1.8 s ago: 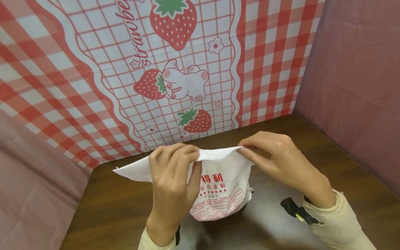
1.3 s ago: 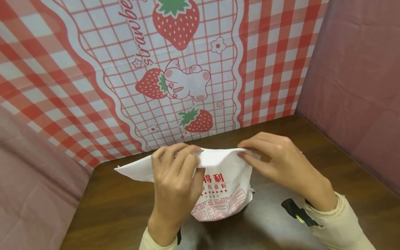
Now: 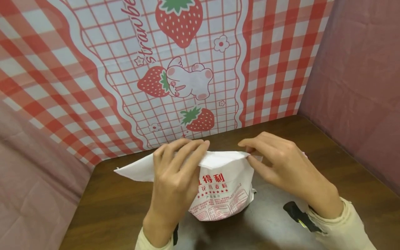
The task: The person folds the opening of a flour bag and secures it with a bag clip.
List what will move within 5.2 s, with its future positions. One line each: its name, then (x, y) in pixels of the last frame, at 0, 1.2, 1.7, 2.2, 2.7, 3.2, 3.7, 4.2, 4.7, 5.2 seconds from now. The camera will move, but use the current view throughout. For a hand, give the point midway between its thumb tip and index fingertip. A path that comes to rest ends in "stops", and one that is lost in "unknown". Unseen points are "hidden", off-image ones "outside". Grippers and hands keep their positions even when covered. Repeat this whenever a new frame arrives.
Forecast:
left hand: (208, 150) (207, 165) (205, 167) (203, 168) (199, 170) (196, 171) (200, 158) (194, 162) stops
right hand: (246, 154) (259, 160) (255, 161) (258, 162) (251, 170) (237, 156) (236, 163) (237, 165) (243, 166) (248, 166)

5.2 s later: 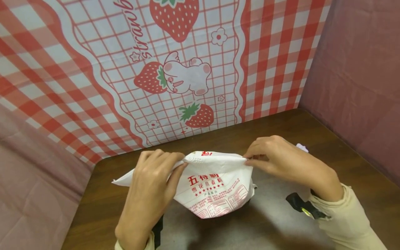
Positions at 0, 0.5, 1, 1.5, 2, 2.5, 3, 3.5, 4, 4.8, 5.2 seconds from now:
left hand: (191, 161) (191, 161) (191, 162) (201, 162) (201, 163) (207, 158) (200, 166) (203, 172) (198, 174) (198, 171) (201, 169)
right hand: (248, 163) (249, 162) (233, 161) (233, 162) (220, 163) (218, 162) (217, 164) (213, 168) (214, 169) (228, 165) (232, 165)

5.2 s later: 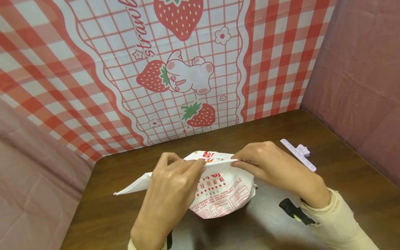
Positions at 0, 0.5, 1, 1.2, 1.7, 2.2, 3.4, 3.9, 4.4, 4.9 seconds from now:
left hand: (204, 168) (206, 165) (206, 166) (206, 166) (206, 165) (206, 165) (209, 166) (202, 169) (195, 171) (198, 168)
right hand: (235, 164) (238, 164) (242, 164) (243, 165) (249, 165) (254, 165) (223, 165) (225, 162) (220, 166) (219, 163)

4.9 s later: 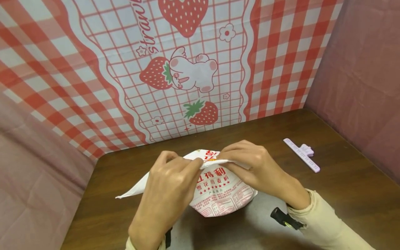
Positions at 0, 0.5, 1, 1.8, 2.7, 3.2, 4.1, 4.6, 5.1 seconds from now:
left hand: (202, 167) (203, 163) (202, 163) (199, 163) (193, 167) (196, 167) (198, 166) (201, 166) (202, 166)
right hand: (223, 162) (231, 164) (250, 163) (279, 149) (302, 146) (305, 150) (313, 148) (309, 149) (307, 147)

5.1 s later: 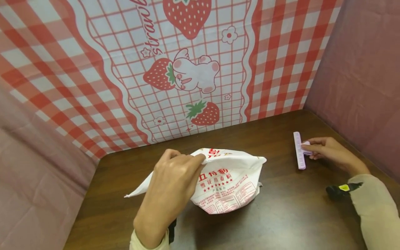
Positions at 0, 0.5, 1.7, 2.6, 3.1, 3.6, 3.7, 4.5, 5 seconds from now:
purple bag clip: (301, 150) (299, 146) (293, 144) (274, 143) (270, 146) (270, 145) (269, 144) (249, 148) (241, 152)
right hand: (306, 146) (305, 142) (297, 140) (282, 145) (281, 150) (287, 148) (286, 148) (263, 151) (257, 153)

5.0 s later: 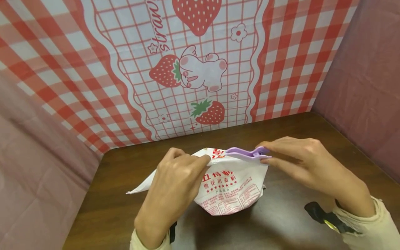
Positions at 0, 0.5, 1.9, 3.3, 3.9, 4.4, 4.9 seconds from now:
purple bag clip: (249, 154) (249, 155) (244, 162) (244, 164) stops
left hand: (209, 164) (212, 165) (213, 163) (210, 167) (214, 166) (214, 166) (219, 168)
right hand: (265, 157) (257, 156) (251, 165) (253, 165) stops

